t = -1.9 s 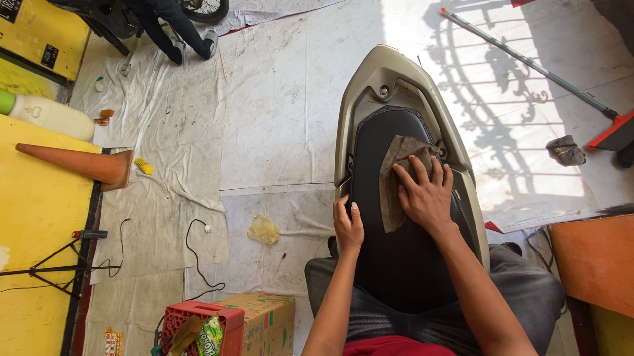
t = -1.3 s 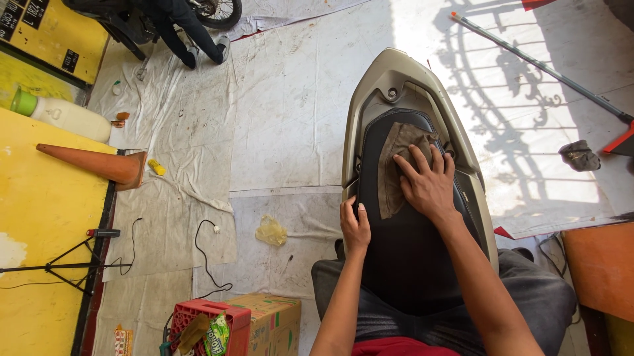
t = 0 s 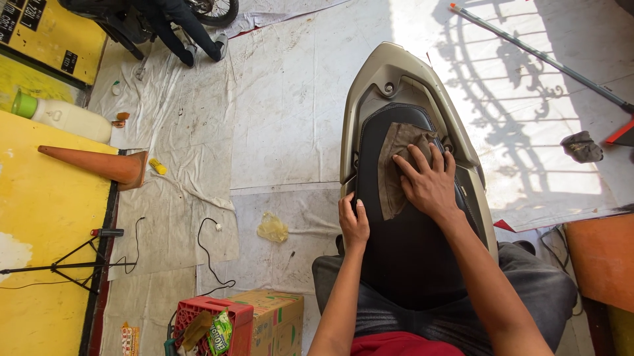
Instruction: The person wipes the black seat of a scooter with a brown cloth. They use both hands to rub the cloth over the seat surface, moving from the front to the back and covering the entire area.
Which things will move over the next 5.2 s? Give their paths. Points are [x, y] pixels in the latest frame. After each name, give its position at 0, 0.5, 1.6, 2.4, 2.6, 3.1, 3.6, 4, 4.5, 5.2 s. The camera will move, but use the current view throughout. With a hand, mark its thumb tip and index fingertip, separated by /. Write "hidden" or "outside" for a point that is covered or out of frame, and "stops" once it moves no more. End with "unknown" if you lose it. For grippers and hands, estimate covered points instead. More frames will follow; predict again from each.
brown cloth: [402, 164] [411, 179] [411, 183] [392, 149] [403, 168] [410, 182] [391, 143] [405, 172] [403, 168] [396, 164]
right hand: [403, 179]/[396, 156] [412, 190]/[405, 170] [414, 198]/[407, 178] [394, 162]/[386, 141] [406, 184]/[400, 163] [411, 192]/[404, 172] [391, 156]/[383, 134] [408, 188]/[401, 167] [402, 179]/[396, 160] [399, 178]/[392, 157]

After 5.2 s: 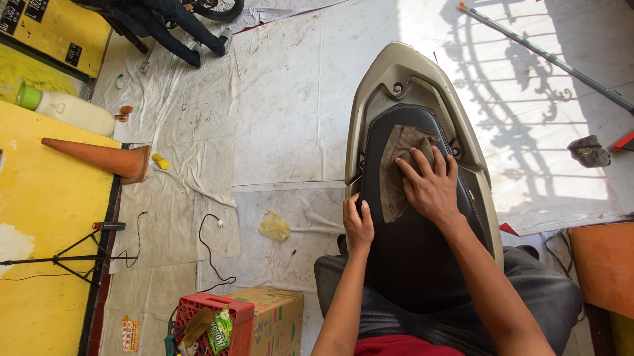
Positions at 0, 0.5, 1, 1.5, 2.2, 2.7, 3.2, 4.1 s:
brown cloth: [404, 166] [416, 186] [398, 145] [414, 184] [398, 149] [404, 170] [414, 190] [399, 156]
right hand: [406, 181]/[400, 159] [415, 196]/[410, 176] [395, 157]/[389, 135] [415, 198]/[409, 178] [394, 159]/[388, 138] [404, 184]/[398, 163] [414, 200]/[408, 180] [398, 170]/[393, 151]

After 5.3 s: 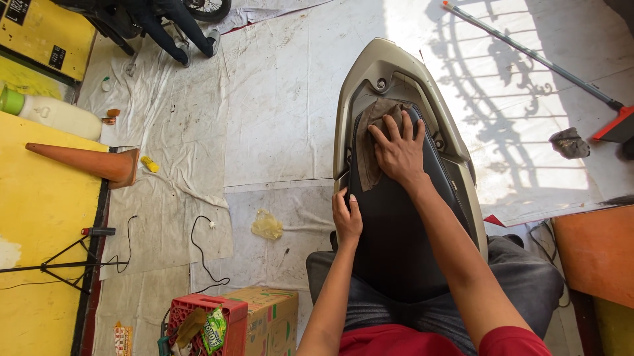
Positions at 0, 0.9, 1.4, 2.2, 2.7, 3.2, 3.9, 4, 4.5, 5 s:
brown cloth: [379, 137] [401, 181] [376, 139] [402, 183] [387, 155] [385, 151] [397, 173] [393, 163] [386, 153] [407, 186]
right hand: [377, 144]/[372, 126] [400, 192]/[394, 173] [374, 148]/[368, 130] [404, 196]/[398, 178] [385, 163]/[379, 145] [383, 163]/[377, 144] [396, 183]/[391, 165] [390, 172]/[385, 154] [386, 165]/[380, 147] [407, 197]/[401, 178]

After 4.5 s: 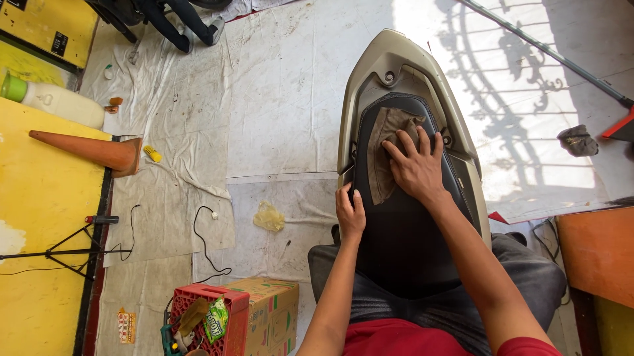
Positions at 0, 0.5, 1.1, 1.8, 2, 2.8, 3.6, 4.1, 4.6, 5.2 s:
brown cloth: [392, 148] [413, 182] [384, 129] [407, 175] [405, 172] [399, 159] [377, 129] [392, 151] [402, 166] [381, 135]
right hand: [392, 161]/[386, 142] [412, 193]/[407, 174] [381, 137]/[376, 117] [407, 187]/[402, 168] [405, 182]/[399, 164] [399, 172]/[393, 153] [377, 136]/[370, 117] [393, 166]/[387, 147] [401, 177]/[395, 158] [381, 149]/[376, 129]

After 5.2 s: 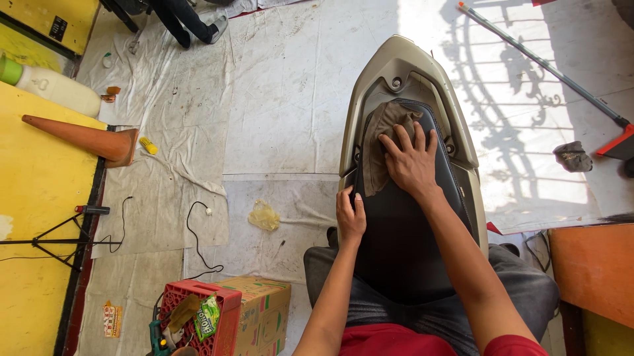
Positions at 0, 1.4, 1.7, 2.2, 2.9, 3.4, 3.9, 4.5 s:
brown cloth: [387, 141] [403, 170] [413, 188] [391, 138] [410, 180] [396, 151] [398, 163] [403, 156]
left hand: [357, 193]/[353, 188] [357, 194]/[353, 189] [357, 194]/[353, 188] [356, 194]/[352, 188] [353, 145]/[339, 147] [356, 146]/[340, 145] [361, 143]/[341, 144] [363, 143]/[341, 144]
right hand: [386, 155]/[382, 135] [405, 185]/[399, 167] [415, 203]/[409, 184] [389, 146]/[384, 127] [411, 195]/[406, 176] [394, 163]/[389, 145] [400, 178]/[394, 161] [400, 167]/[395, 150]

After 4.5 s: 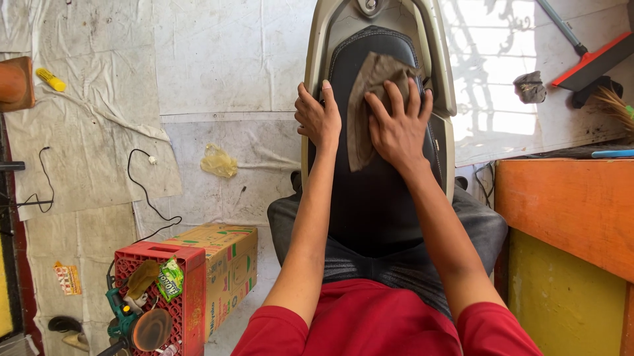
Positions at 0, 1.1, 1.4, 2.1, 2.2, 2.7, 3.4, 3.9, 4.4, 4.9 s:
brown cloth: [377, 103] [386, 114] [367, 73] [383, 132] [380, 118] [357, 76] [374, 122] [357, 78] [375, 135] [360, 79]
right hand: [373, 116]/[368, 94] [382, 127]/[377, 106] [364, 80]/[360, 56] [382, 145]/[379, 125] [377, 132]/[373, 111] [356, 87]/[349, 62] [374, 135]/[371, 115] [352, 89]/[346, 66] [377, 152]/[371, 133] [356, 92]/[350, 67]

